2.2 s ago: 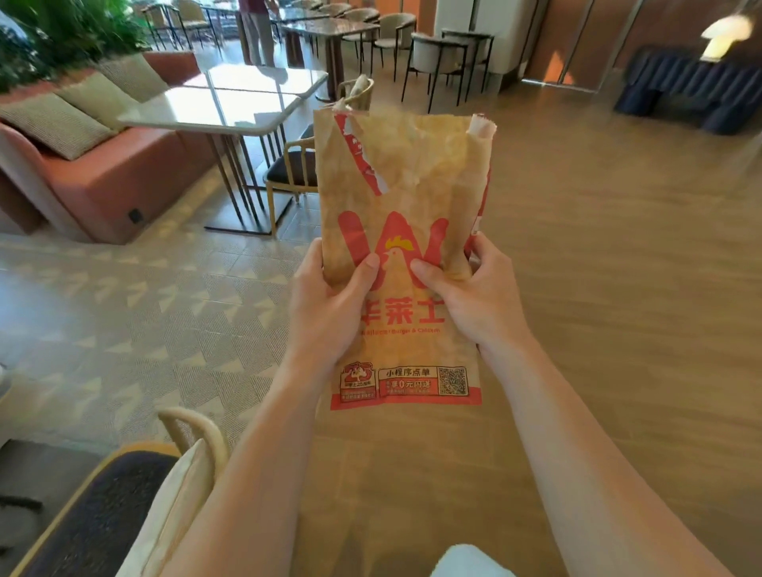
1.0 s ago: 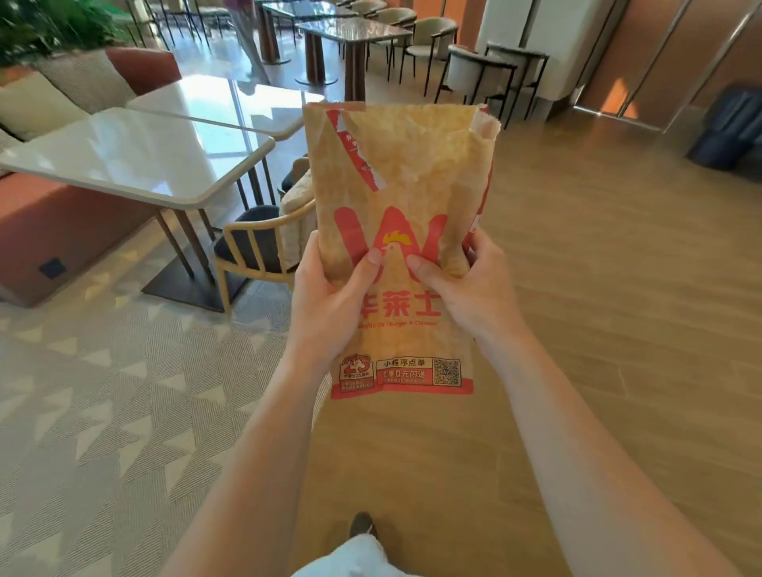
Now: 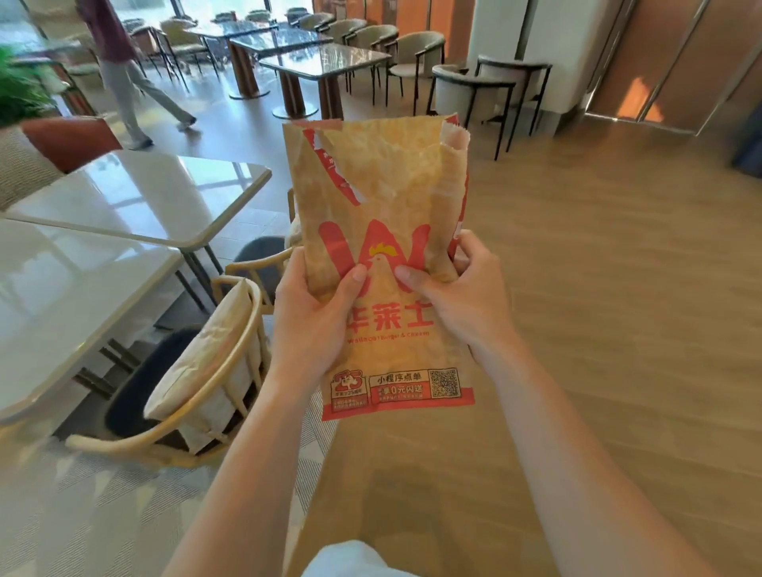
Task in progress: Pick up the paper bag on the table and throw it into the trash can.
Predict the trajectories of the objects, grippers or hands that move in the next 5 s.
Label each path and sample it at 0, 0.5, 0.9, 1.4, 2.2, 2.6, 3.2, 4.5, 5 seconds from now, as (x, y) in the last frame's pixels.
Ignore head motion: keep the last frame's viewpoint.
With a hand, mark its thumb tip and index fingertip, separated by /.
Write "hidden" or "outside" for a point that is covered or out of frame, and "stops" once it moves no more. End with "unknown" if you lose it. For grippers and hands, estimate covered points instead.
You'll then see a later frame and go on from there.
brown paper bag with red print: (386, 264) (387, 148) (383, 104) (380, 58) (313, 37) (284, 40) (226, 44) (118, 56) (114, 94)
left hand: (363, 259)/(345, 246) (376, 138)/(364, 133) (375, 92)/(366, 91) (378, 47)/(371, 46) (311, 29)/(305, 29) (285, 30)/(280, 27) (229, 32)/(222, 33) (119, 50)/(108, 46) (109, 86)/(101, 87)
right hand: (395, 266)/(423, 242) (398, 129)/(407, 129) (391, 83)/(398, 90) (388, 41)/(392, 45) (317, 22)/(320, 25) (290, 26)/(291, 31) (230, 29)/(231, 33) (123, 44)/(123, 46) (115, 84)/(116, 83)

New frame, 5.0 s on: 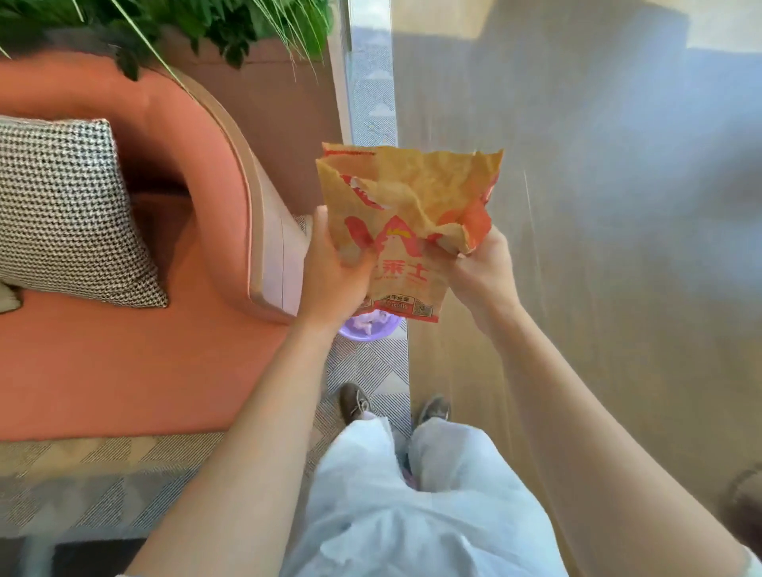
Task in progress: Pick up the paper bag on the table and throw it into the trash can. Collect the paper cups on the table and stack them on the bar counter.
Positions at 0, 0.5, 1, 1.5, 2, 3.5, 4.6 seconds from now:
brown paper bag with red print: (402, 228) (374, 282) (366, 298) (361, 294) (361, 294) hidden hidden
left hand: (375, 244)/(351, 224) (371, 280)/(359, 269) (347, 291)/(350, 288) (346, 271)/(334, 260) (196, 332)/(173, 298) unknown
right hand: (413, 248)/(433, 229) (385, 283)/(391, 271) (377, 296)/(377, 288) (369, 268)/(380, 243) (290, 279)/(273, 206) unknown

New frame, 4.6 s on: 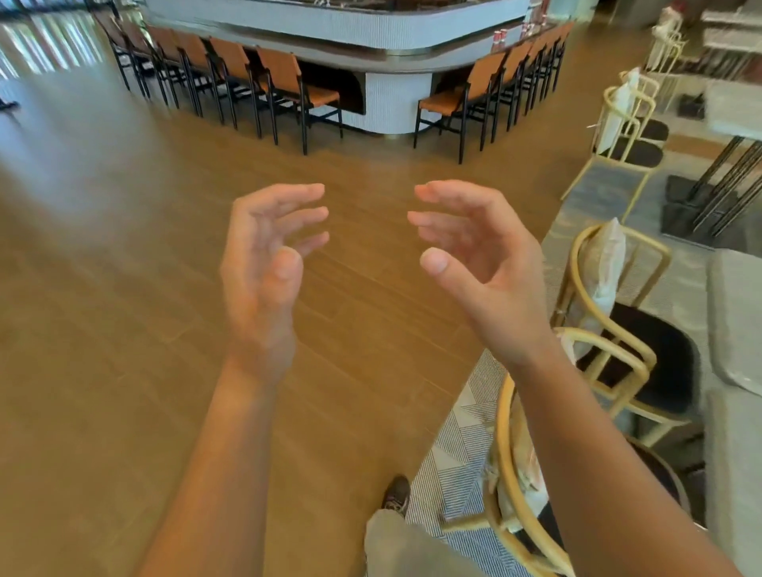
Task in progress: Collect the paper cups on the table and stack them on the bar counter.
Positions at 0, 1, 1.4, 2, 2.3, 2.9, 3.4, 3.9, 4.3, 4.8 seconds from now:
left hand: (296, 228)/(304, 188) (379, 26)/(385, 27) outside/(416, 1) outside outside outside outside outside outside outside
right hand: (422, 231)/(436, 185) (408, 25)/(421, 19) (430, 1)/(445, 1) outside outside outside outside outside outside outside

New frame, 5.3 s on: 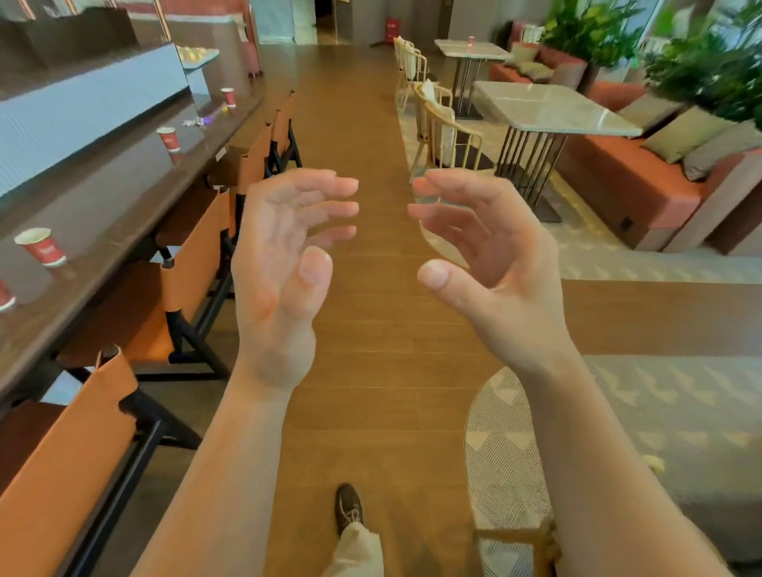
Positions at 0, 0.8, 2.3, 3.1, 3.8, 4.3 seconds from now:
left hand: (331, 227)/(326, 178) (359, 38)/(357, 41) outside/(362, 1) outside outside outside
right hand: (426, 246)/(435, 181) (384, 48)/(393, 41) (373, 6)/(378, 4) outside outside outside

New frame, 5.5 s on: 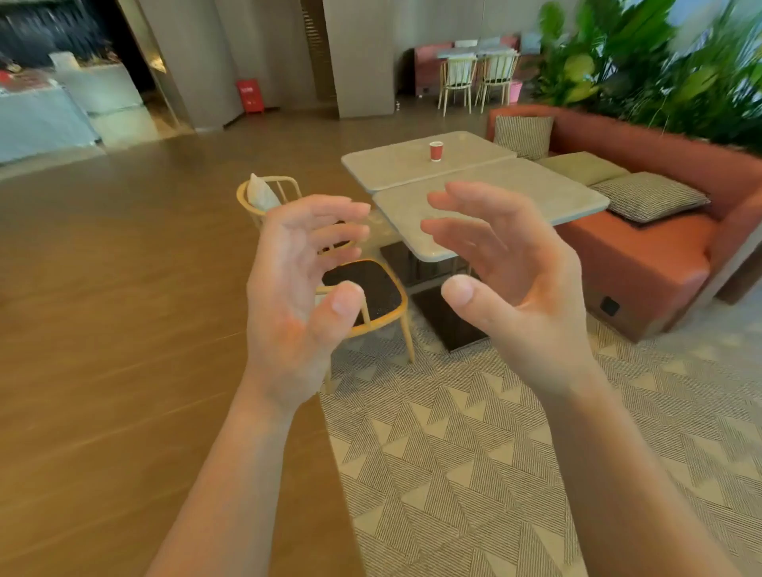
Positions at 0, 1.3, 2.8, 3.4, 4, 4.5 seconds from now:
red paper cup: (436, 151) (436, 151) (436, 151) (452, 110) (466, 101) (472, 147)
left hand: (354, 255)/(341, 201) (573, 47)/(555, 49) (440, 130)/(432, 130) (447, 100)/(438, 99) (479, 75)/(452, 86) (513, 128)/(475, 146)
right hand: (450, 255)/(450, 188) (580, 57)/(573, 54) (439, 138)/(441, 130) (448, 112)/(447, 103) (475, 106)/(458, 92) (493, 144)/(456, 136)

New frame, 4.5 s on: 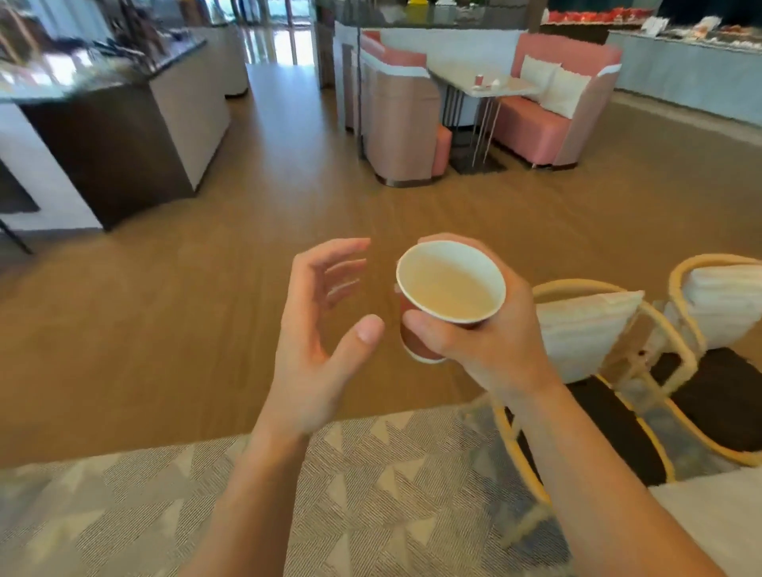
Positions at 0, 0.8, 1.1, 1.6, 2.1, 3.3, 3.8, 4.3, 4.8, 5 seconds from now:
red paper cup: (446, 297) (281, 104) (265, 81) (262, 45) (284, 22) (289, 9) (291, 8) outside outside outside
left hand: (376, 295)/(357, 244) (240, 75)/(231, 77) (229, 66)/(224, 68) (240, 34)/(238, 36) (269, 10)/(264, 11) (282, 2)/(279, 4) (283, 2)/(279, 3) outside outside outside
right hand: (408, 305)/(429, 242) (261, 104)/(269, 87) (248, 83)/(255, 70) (251, 45)/(257, 35) (276, 21)/(280, 14) (284, 9)/(287, 2) (287, 8)/(288, 3) outside outside outside

